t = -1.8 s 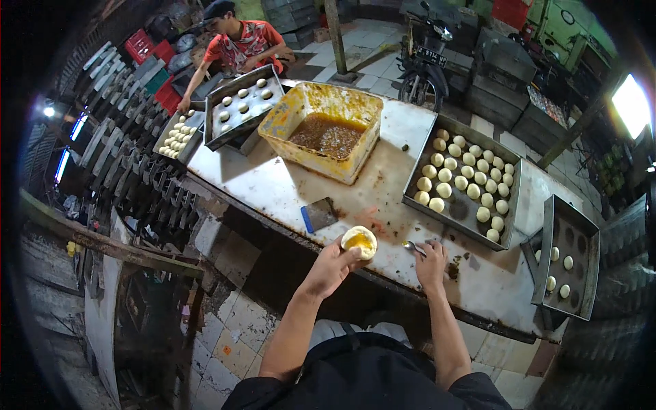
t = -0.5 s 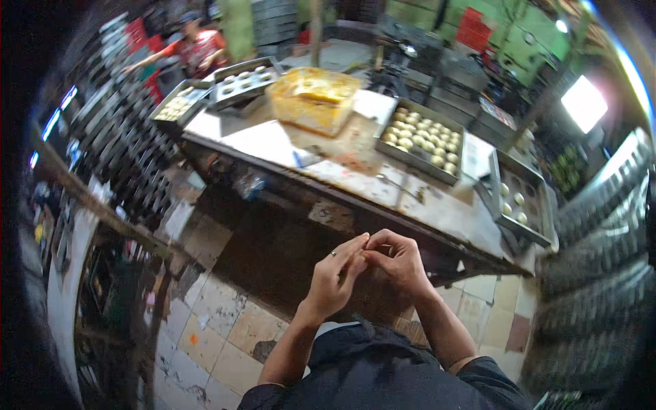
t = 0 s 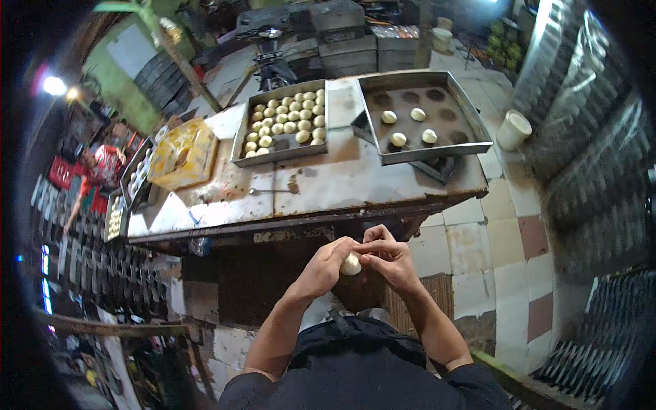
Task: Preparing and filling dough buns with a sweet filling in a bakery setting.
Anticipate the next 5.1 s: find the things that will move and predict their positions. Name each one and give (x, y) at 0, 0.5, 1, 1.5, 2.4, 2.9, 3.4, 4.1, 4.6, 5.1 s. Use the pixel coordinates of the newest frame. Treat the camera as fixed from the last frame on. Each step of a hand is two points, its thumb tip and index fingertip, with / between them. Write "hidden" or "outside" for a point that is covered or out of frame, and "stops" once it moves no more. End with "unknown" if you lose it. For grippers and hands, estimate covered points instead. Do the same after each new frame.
metal spoon: (269, 191) (269, 191) (269, 191) (269, 191) (183, 151) (188, 170) (172, 165) (239, 202) (255, 206) (255, 206)
pale round dough bun: (351, 263) (413, 166) (444, 114) stops
pale round dough bun: (302, 136) (302, 136) (300, 145) (290, 180) (166, 228) (155, 227) (169, 203) (195, 214) (155, 271) (177, 349)
left hand: (352, 240)/(362, 255) (386, 153)/(388, 136) (304, 147)/(295, 144) (296, 178)/(301, 170) (164, 228)/(171, 224) (155, 224)/(159, 224) (168, 200)/(175, 200) (189, 212)/(197, 206) (158, 277)/(158, 260) (176, 349)/(176, 341)
right hand: (360, 257)/(358, 252) (394, 168)/(387, 164) (419, 120)/(419, 109) (333, 189)/(332, 187) (192, 152)/(193, 149) (194, 165)/(196, 165) (177, 165)/(180, 165) (247, 202)/(247, 200) (162, 272)/(157, 259) (184, 349)/(180, 338)

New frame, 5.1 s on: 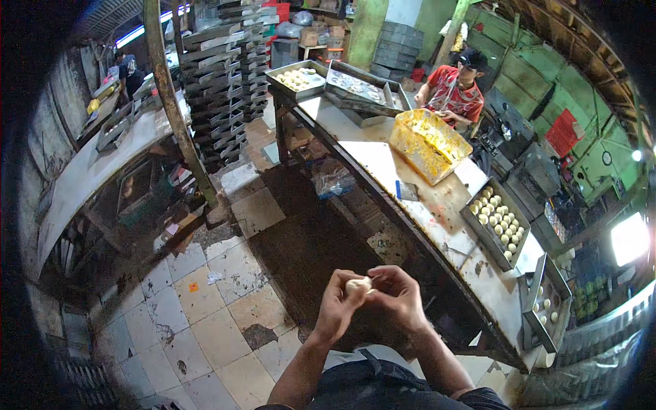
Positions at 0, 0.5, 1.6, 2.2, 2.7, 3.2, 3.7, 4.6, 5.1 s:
metal spoon: (456, 250) (456, 250) (456, 250) (456, 250) (456, 250) (459, 224) (426, 155) (460, 175) (460, 232)
pale round dough bun: (359, 287) (482, 346) (554, 331) stops
pale round dough bun: (505, 260) (505, 260) (505, 260) (510, 259) (458, 260) (394, 189) (386, 150) (446, 188) (440, 207)
left hand: (362, 287)/(359, 276) (482, 347)/(485, 335) (552, 305)/(554, 297) (513, 258)/(510, 258) (464, 261)/(462, 266) (398, 181)/(397, 180) (390, 146)/(390, 151) (450, 184)/(450, 188) (441, 200)/(443, 202)
right hand: (370, 296)/(372, 281) (476, 345)/(481, 341) (553, 336)/(559, 333) (529, 326)/(530, 322) (468, 258)/(467, 254) (457, 222)/(459, 220) (431, 157)/(432, 160) (459, 183)/(460, 183) (461, 242)/(462, 240)

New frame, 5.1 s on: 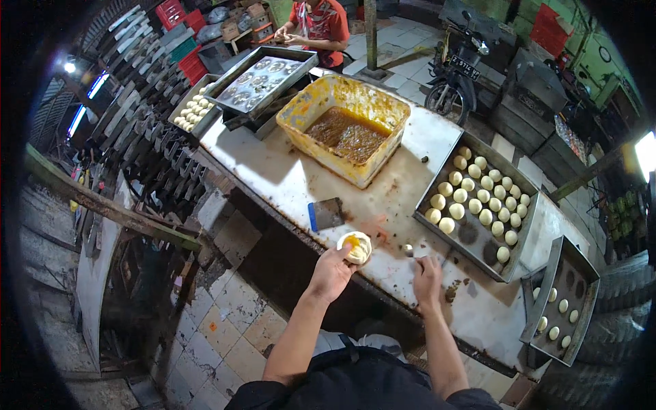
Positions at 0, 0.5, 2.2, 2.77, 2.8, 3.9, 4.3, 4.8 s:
metal spoon: (412, 253) (424, 276) (424, 276) (424, 276) (424, 276) (424, 276) (424, 276) (412, 273)
pale round dough bun: (355, 247) (239, 326) (472, 409) hidden hidden hidden (560, 266) (560, 266)
pale round dough bun: (503, 254) (503, 254) (503, 254) (503, 254) (503, 254) (482, 272) (371, 337) (355, 291)
left hand: (348, 243)/(359, 236) (247, 329)/(247, 295) (481, 400)/(473, 399) (543, 328)/(546, 321) (544, 321)/(550, 313) (484, 271)/(484, 265) (376, 333)/(382, 332) (355, 286)/(362, 285)
right hand: (417, 264)/(418, 262) (257, 331)/(251, 306) (479, 403)/(481, 400) (538, 330)/(534, 318) (540, 326)/(535, 315) (561, 279)/(563, 270) (378, 337)/(377, 323) (421, 279)/(425, 275)

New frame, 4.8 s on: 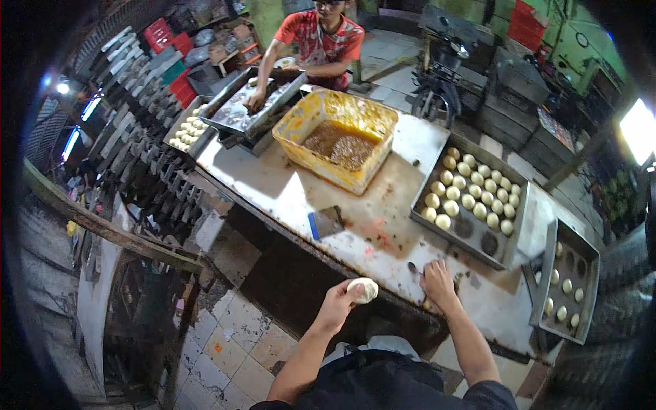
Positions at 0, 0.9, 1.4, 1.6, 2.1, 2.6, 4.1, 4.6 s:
metal spoon: (415, 271) (344, 145) (339, 159) (346, 149) (374, 200) (422, 264) stops
pale round dough bun: (362, 290) (276, 186) (242, 191) (282, 179) (366, 203) (358, 248) (477, 402) (525, 354)
left hand: (362, 285)/(368, 285) (275, 184)/(282, 186) (242, 186)/(249, 190) (276, 173)/(287, 177) (354, 195)/(370, 199) (361, 267)/(364, 239) (487, 399)/(484, 396) (534, 363)/(533, 357)
right hand: (425, 276)/(428, 272) (355, 149)/(355, 144) (350, 157)/(352, 156) (353, 150)/(355, 151) (382, 208)/(384, 207) (401, 264)/(402, 248) (486, 403)/(491, 396) (536, 358)/(533, 347)

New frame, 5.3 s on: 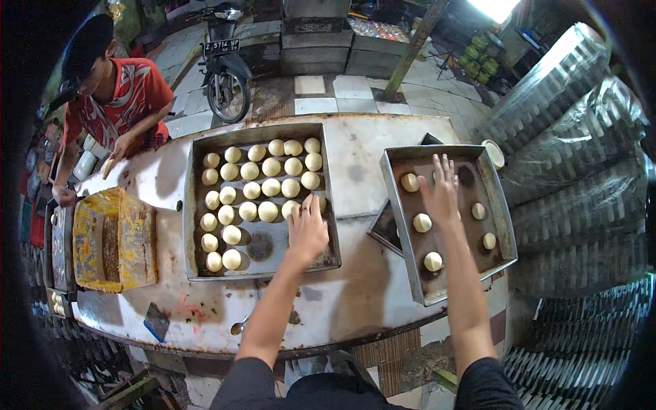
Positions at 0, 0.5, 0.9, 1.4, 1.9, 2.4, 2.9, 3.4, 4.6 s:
metal spoon: (238, 328) (238, 328) (249, 317) (114, 262) (127, 255) (135, 303) (244, 317) (254, 322) (254, 322)
pale round dough bun: (436, 241) (440, 178) stops
pale round dough bun: (318, 204) (296, 341) (196, 369) (120, 343) (98, 328) (118, 316) (173, 358) outside outside
left hand: (319, 222)/(316, 200) (304, 330)/(309, 322) (197, 361)/(203, 353) (126, 336)/(134, 334) (107, 323)/(115, 322) (121, 311)/(133, 300) (175, 350)/(179, 333) outside outside
right hand: (423, 181)/(439, 162) (324, 358)/(322, 345) (258, 317)/(256, 313) (125, 263)/(123, 258) (131, 246)/(132, 244) (141, 305)/(143, 302) (254, 321)/(252, 313) outside outside

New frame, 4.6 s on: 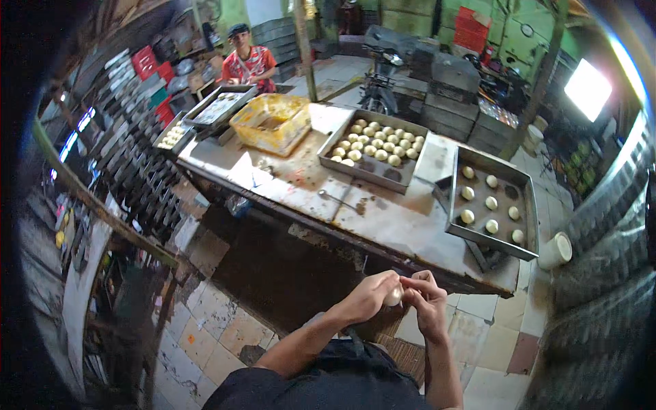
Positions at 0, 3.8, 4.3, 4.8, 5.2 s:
metal spoon: (336, 200) (318, 93) (492, 183) (440, 186) (398, 217)
pale round dough bun: (393, 295) (512, 185) stops
right hand: (404, 290)/(403, 286) (341, 115)/(341, 116) (494, 211)/(496, 209) (435, 220)/(437, 219) (396, 246)/(405, 238)

